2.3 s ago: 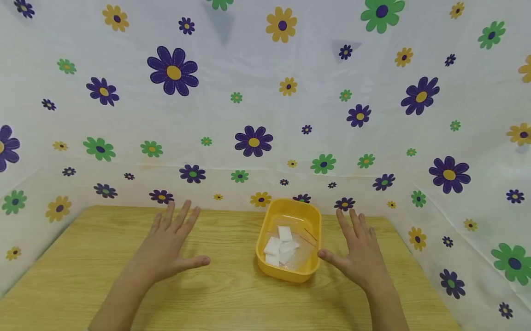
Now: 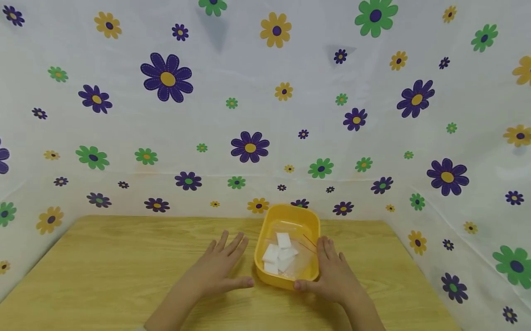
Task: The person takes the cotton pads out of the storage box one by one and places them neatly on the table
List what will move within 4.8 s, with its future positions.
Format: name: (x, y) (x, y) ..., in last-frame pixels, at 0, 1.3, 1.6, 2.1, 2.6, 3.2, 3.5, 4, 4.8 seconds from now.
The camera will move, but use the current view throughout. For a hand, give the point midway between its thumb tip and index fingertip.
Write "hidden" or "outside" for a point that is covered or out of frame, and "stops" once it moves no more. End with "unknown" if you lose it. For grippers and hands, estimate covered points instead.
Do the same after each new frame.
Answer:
yellow plastic storage box: (288, 246) (288, 244) (286, 244) (278, 247) (267, 248) (252, 248) (245, 248) (234, 248) (220, 248)
right hand: (296, 252) (296, 251) (294, 252) (286, 254) (275, 254) (261, 255) (254, 254) (244, 255) (231, 255)

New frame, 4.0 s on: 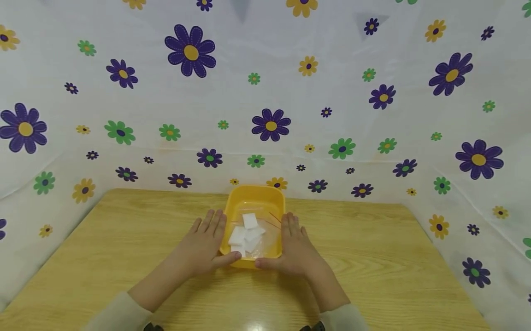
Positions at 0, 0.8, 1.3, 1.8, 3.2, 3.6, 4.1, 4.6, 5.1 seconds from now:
yellow plastic storage box: (253, 226) (240, 225) (233, 226) (227, 226) stops
right hand: (262, 232) (250, 232) (243, 231) unknown

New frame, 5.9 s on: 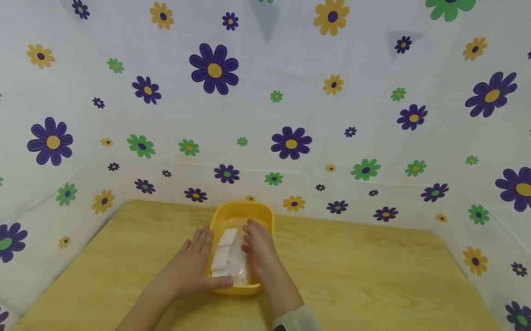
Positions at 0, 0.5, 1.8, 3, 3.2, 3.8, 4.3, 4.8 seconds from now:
cotton pad in clear zip bag: (233, 255) (232, 254) (224, 251) (258, 235) (266, 231) (284, 226) (292, 226) (297, 229)
right hand: (240, 219) (237, 218) (223, 235) (259, 219) (268, 215) (284, 213) (292, 213) (296, 216)

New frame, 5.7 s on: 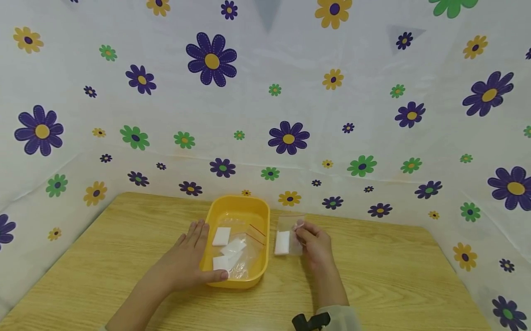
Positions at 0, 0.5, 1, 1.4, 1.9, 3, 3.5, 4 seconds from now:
right hand: (287, 222) (286, 225) (287, 227) (287, 228) (288, 229) (271, 216) (246, 214) (234, 219)

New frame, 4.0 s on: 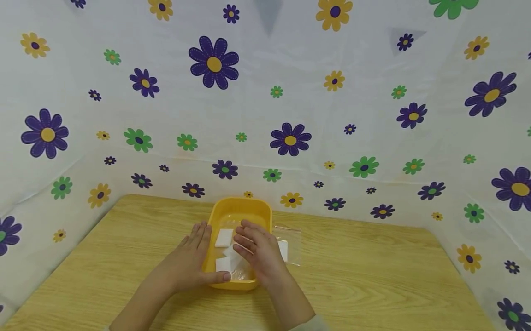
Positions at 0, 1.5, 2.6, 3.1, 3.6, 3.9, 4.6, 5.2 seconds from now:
cotton pad in clear zip bag: hidden hidden (229, 251) (230, 254) (230, 255) (237, 249) (253, 233) (267, 227)
right hand: (236, 220) (241, 218) (227, 228) (226, 240) (228, 239) (236, 230) (252, 221) (267, 216)

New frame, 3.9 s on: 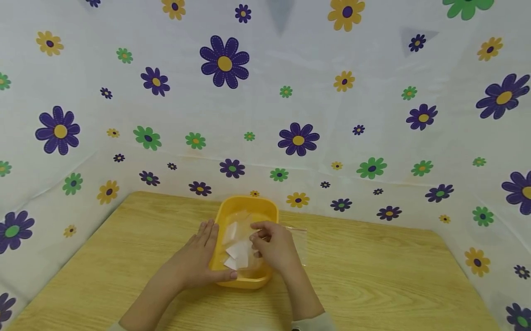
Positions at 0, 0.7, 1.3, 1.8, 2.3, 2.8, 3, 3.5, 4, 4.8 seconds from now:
cotton pad in clear zip bag: (244, 247) (260, 232) (274, 226) (291, 223) (304, 221) (316, 223) (316, 224) (319, 227) (322, 230) (325, 236)
right hand: (243, 228) (258, 220) (274, 215) (289, 212) (301, 210) (311, 211) (312, 211) (314, 214) (317, 216) (318, 221)

